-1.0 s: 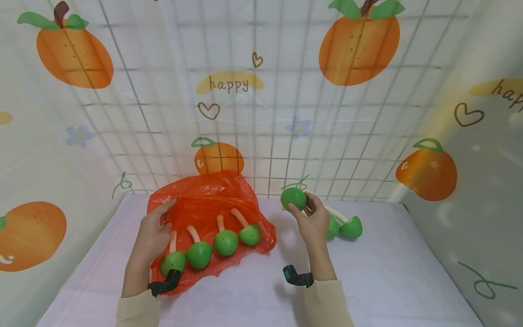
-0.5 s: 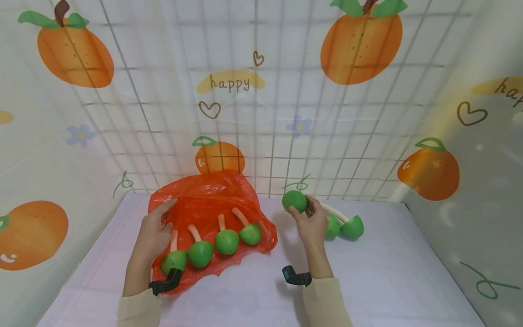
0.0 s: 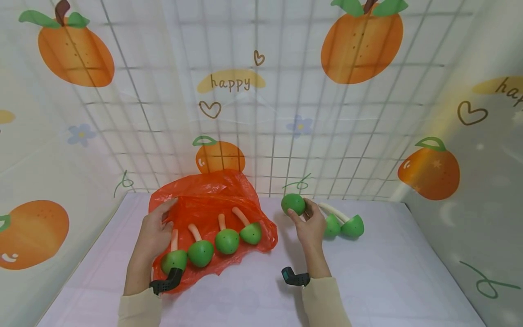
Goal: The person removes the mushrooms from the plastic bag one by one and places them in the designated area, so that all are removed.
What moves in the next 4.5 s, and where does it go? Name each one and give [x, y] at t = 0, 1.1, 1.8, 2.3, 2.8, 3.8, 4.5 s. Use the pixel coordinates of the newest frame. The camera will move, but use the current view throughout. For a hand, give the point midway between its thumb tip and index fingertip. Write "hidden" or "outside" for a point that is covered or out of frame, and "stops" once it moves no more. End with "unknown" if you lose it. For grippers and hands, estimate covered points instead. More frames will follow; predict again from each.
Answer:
green-capped toy mushroom: [293, 204] [297, 210] [296, 213] stops
right hand: [312, 202] [314, 207] [315, 212] [316, 213] [317, 206] [286, 197] [254, 208]

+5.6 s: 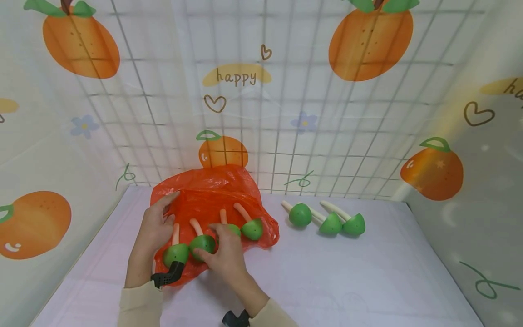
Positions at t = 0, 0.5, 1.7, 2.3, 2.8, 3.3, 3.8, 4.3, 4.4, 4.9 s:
green-capped toy mushroom: [201, 243] [201, 244] [200, 241] [203, 236] [203, 232] [206, 224] [234, 206] [262, 194] [265, 194] [283, 198]
right hand: [220, 235] [218, 240] [220, 242] [222, 234] [223, 229] [228, 221] [256, 205] [283, 195] [287, 195] [303, 197]

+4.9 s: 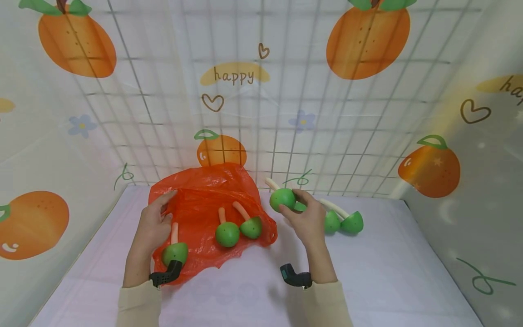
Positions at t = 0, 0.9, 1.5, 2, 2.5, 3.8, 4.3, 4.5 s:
green-capped toy mushroom: [281, 197] [281, 209] [282, 214] [284, 219] [287, 223] [285, 230] stops
right hand: [301, 196] [301, 206] [300, 211] [301, 218] [304, 225] [312, 202] [288, 202] [276, 206]

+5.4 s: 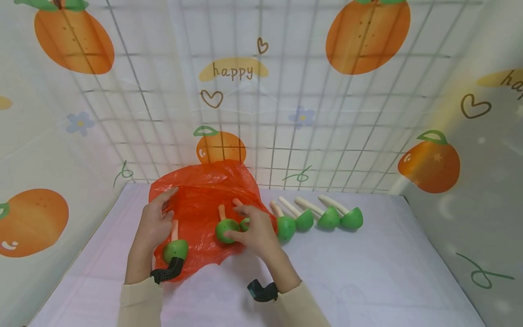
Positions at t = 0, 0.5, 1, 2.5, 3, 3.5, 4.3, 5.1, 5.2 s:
green-capped toy mushroom: [226, 228] [226, 227] [226, 227] [220, 223] [217, 223] [219, 219] [244, 207] [287, 191] [292, 191]
right hand: [247, 218] [243, 224] [241, 224] [241, 219] [238, 218] [242, 216] [267, 205] [310, 190] [314, 190]

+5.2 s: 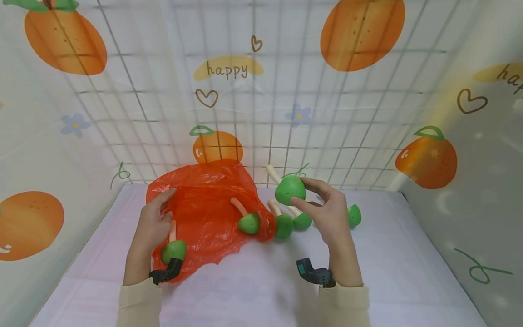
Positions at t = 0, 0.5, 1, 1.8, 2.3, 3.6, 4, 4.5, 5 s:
green-capped toy mushroom: [288, 189] [305, 190] [318, 195] [322, 210] [320, 217] [317, 232] stops
right hand: [311, 188] [326, 188] [339, 193] [343, 203] [339, 215] [344, 224] [345, 205] [327, 196] [298, 196]

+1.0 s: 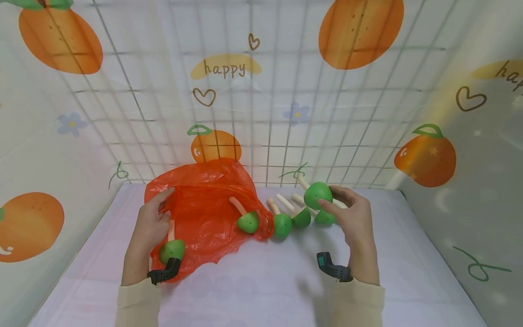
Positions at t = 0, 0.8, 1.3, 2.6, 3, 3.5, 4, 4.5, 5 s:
green-capped toy mushroom: [316, 194] [321, 209] [319, 216] [316, 231] stops
right hand: [338, 191] [341, 202] [338, 214] [343, 223] [344, 203] [326, 195] [296, 195] [254, 208] [233, 215]

